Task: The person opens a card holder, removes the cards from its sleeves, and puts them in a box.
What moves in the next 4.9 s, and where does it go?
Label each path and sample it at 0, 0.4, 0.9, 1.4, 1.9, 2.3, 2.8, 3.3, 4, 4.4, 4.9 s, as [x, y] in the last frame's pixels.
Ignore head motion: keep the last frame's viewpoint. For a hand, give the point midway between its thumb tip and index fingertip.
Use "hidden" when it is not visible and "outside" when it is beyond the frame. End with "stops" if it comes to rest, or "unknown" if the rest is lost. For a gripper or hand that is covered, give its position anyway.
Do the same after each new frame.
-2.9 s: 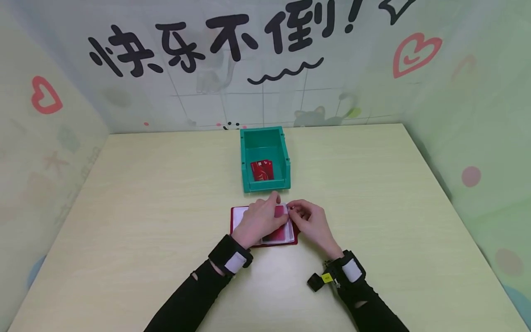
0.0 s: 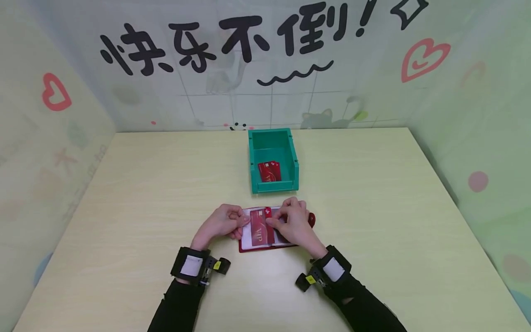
red VIP card: [262, 227] [270, 226] [281, 209] [281, 168] [270, 166] [266, 171] [264, 172] [271, 172] stops
left hand: [245, 220] [246, 220] [246, 221] [246, 221] [246, 221] [246, 221] [246, 221] [248, 211] [276, 210] [285, 211] [284, 211]
right hand: [266, 220] [274, 218] [283, 201] [281, 158] [270, 157] [267, 162] [266, 172] [265, 166] [286, 202] [290, 215] [291, 215]

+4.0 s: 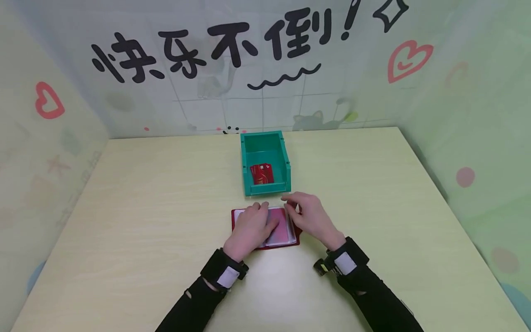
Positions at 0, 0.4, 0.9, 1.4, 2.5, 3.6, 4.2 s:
red VIP card: [278, 225] [278, 225] [276, 228] [264, 231] [248, 231] [249, 232] [260, 229]
left hand: [269, 211] [278, 212] [277, 212] [268, 209] [239, 223] stops
right hand: [279, 202] [283, 215] [284, 216] [281, 215] [260, 220] [255, 221] [265, 217]

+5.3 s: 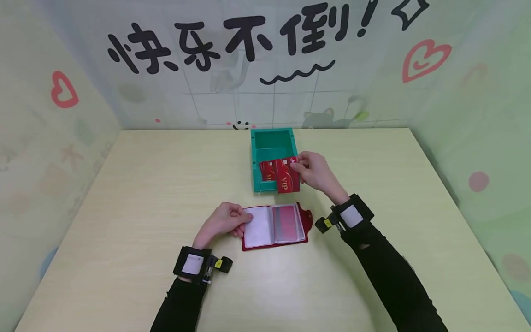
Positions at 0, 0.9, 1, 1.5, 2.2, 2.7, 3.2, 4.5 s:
red VIP card: [287, 175] [273, 166] [272, 168] [268, 171] [275, 170] stops
left hand: [247, 218] [247, 220] [247, 220] [246, 220] [246, 219] [248, 208] [276, 207] [278, 202]
right hand: [288, 166] [270, 155] [269, 158] [269, 166] [268, 167] [287, 191] [291, 208] [293, 206]

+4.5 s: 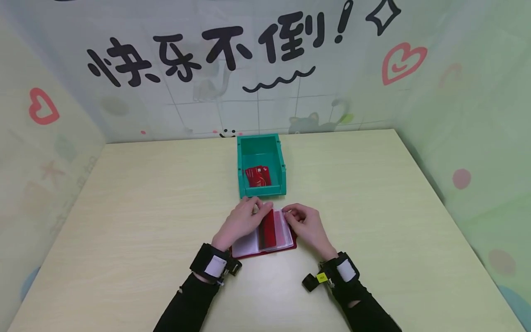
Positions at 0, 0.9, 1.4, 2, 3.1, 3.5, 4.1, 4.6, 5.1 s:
red VIP card: [267, 230] [247, 234] [247, 234] [247, 235] [257, 233] [264, 232] [269, 215] [262, 170] [256, 172]
left hand: [264, 208] [238, 225] stops
right hand: [280, 211] [268, 215] [251, 221] [251, 219] [261, 226] [266, 224] [272, 210] [264, 170] [255, 167]

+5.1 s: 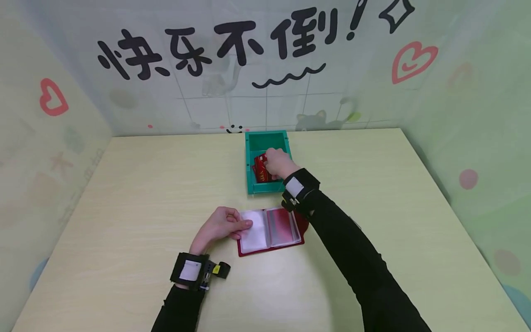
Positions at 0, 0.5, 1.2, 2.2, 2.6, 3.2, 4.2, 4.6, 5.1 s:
red VIP card: hidden hidden hidden [282, 226] [281, 227] [264, 229] [255, 233] stops
left hand: [245, 222] [245, 223] [244, 219] [272, 211] [271, 210] [263, 203] [245, 220] stops
right hand: [263, 163] [264, 168] [261, 169] [288, 206] [285, 209] [284, 209] [261, 217] [260, 224] [262, 223]

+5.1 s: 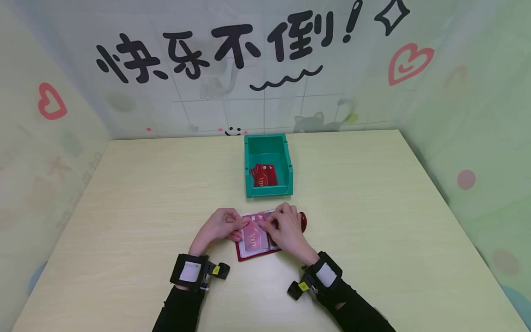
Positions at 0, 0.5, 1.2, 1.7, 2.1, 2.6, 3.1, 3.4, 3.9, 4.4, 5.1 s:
red VIP card: [254, 233] [254, 233] [256, 234] [256, 233] [259, 232] [269, 229] [274, 181] [266, 174] [261, 173] [260, 175] [266, 175]
right hand: [260, 225] [260, 226] [260, 225] [262, 223] [262, 222] [273, 219] [274, 173] [268, 160] [262, 163] [261, 176] [270, 193]

